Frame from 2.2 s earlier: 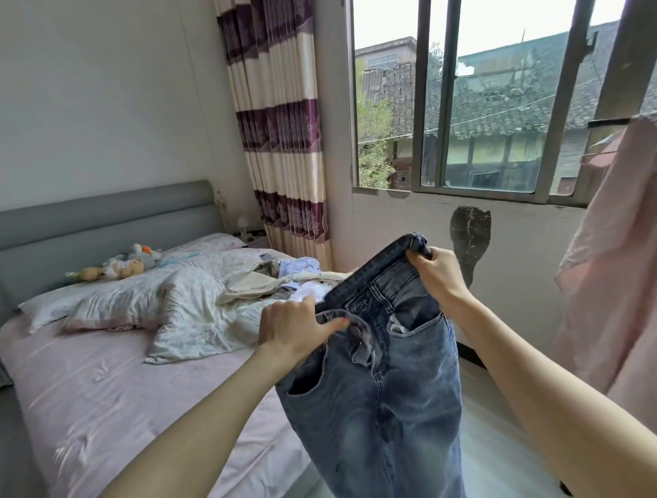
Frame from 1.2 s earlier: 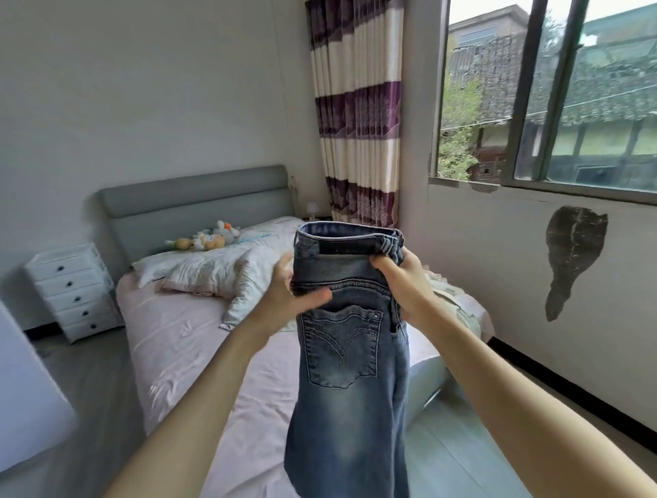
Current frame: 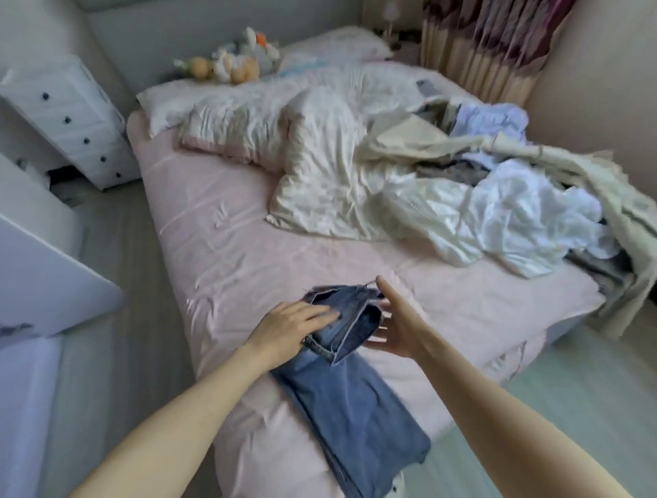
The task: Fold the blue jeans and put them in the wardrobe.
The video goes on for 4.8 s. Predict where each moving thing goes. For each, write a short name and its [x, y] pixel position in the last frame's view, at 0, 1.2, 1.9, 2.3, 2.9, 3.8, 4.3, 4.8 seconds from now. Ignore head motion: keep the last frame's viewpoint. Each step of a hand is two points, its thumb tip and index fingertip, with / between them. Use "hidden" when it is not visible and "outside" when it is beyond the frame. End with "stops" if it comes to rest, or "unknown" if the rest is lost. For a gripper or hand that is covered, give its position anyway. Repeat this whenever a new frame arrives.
blue jeans: [351, 390] [321, 351] [334, 364] [348, 389] [349, 390] [347, 342] [356, 372] [360, 374]
left hand: [293, 336]/[338, 312] [290, 324]/[286, 317] [297, 364]/[300, 340] [340, 426]/[337, 409] [323, 376]/[318, 350] [317, 317]/[310, 284] [356, 411]/[360, 409] [350, 357]/[335, 343]
right hand: [370, 279]/[359, 305] [316, 306]/[316, 295] [353, 335]/[346, 325] [386, 398]/[368, 394] [350, 357]/[336, 329] [356, 304]/[341, 280] [397, 406]/[400, 407] [361, 390]/[393, 379]

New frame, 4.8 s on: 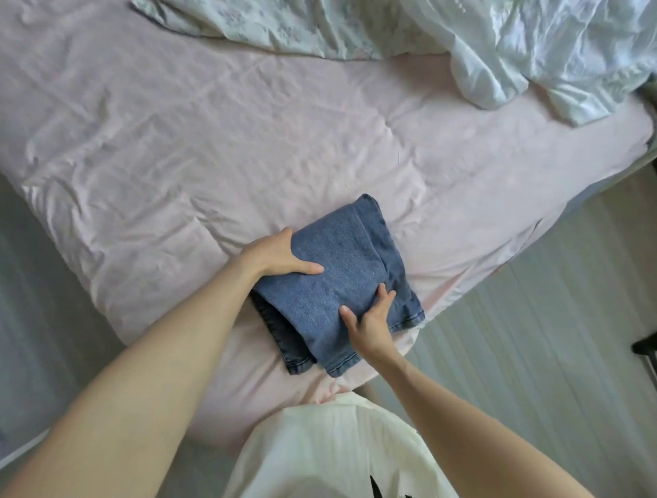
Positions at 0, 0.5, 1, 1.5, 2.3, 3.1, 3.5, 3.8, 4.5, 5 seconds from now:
blue jeans: [337, 285] [325, 323] outside hidden hidden hidden hidden hidden hidden hidden
left hand: [323, 269]/[297, 242] [299, 331]/[279, 305] unknown
right hand: [339, 308]/[379, 285] [360, 331]/[381, 290] outside unknown

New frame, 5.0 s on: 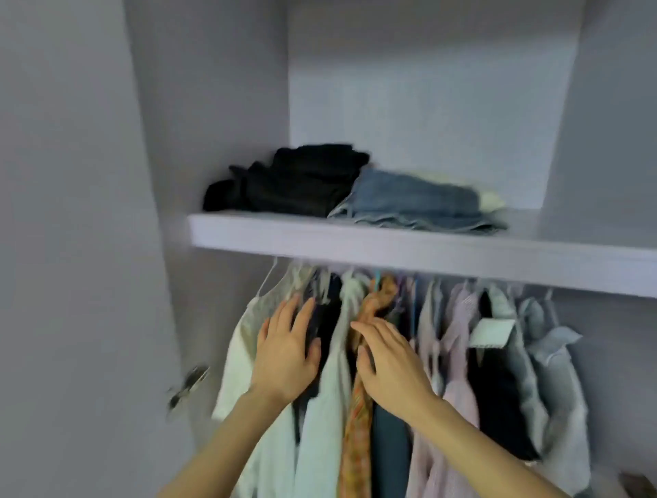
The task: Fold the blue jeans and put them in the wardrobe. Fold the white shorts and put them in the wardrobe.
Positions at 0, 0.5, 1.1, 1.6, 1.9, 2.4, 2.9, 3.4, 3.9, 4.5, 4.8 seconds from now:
left hand: [317, 335]/[311, 293] outside unknown
right hand: [362, 349]/[353, 327] outside unknown

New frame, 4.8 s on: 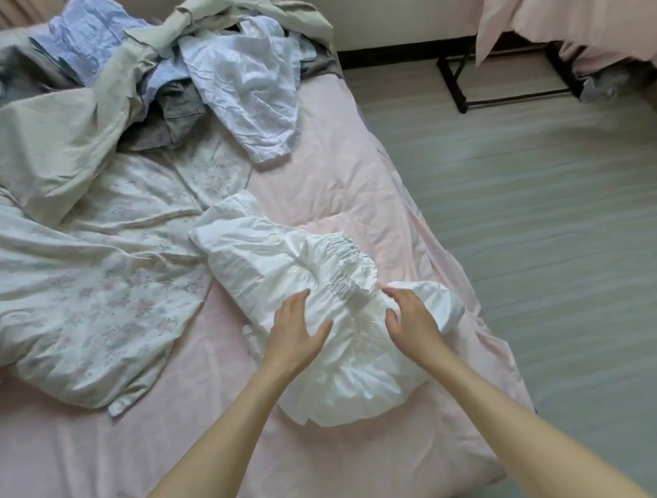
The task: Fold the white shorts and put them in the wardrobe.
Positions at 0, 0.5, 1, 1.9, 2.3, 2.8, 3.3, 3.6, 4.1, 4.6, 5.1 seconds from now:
white shorts: [323, 308] [330, 306] [368, 297] outside outside outside hidden outside [522, 123] [378, 349] [370, 329]
left hand: [331, 317]/[304, 284] [369, 337]/[369, 314] [354, 264]/[352, 183] outside outside unknown
right hand: [389, 309]/[381, 288] [354, 290]/[353, 283] [471, 258]/[422, 246] unknown

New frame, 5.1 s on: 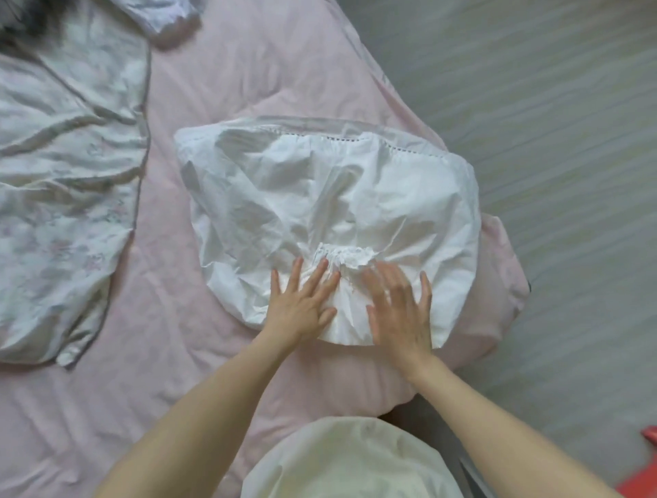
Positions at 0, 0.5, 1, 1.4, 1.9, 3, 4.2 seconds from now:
white shorts: [334, 226] [329, 215] [336, 242] [338, 220] [335, 220] [249, 187] [232, 216]
left hand: [334, 304]/[337, 268] [302, 300]/[317, 278] [309, 221]/[298, 222] [350, 231]/[341, 195] [354, 234]/[341, 196] [222, 225]/[234, 224] [219, 214]/[208, 196]
right hand: [371, 306]/[367, 263] [413, 314]/[378, 274] [424, 242]/[432, 243] [415, 179]/[411, 161] [387, 245]/[399, 211] [250, 229]/[252, 188] [267, 244]/[303, 232]

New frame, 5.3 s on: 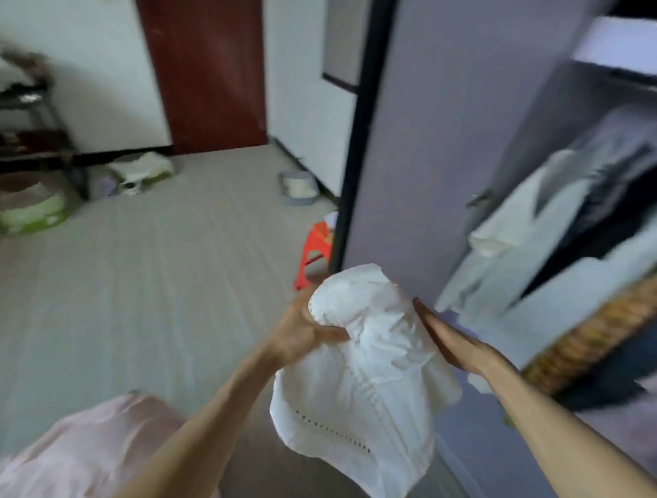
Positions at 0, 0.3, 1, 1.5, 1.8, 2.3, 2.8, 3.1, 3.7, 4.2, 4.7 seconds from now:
white shorts: [364, 375] [490, 301] outside outside outside outside outside hidden hidden hidden hidden
left hand: [351, 338]/[351, 297] [479, 272]/[472, 230] outside outside outside outside outside [485, 234]/[483, 217] outside unknown
right hand: [411, 303]/[391, 311] [571, 285]/[526, 286] outside unknown

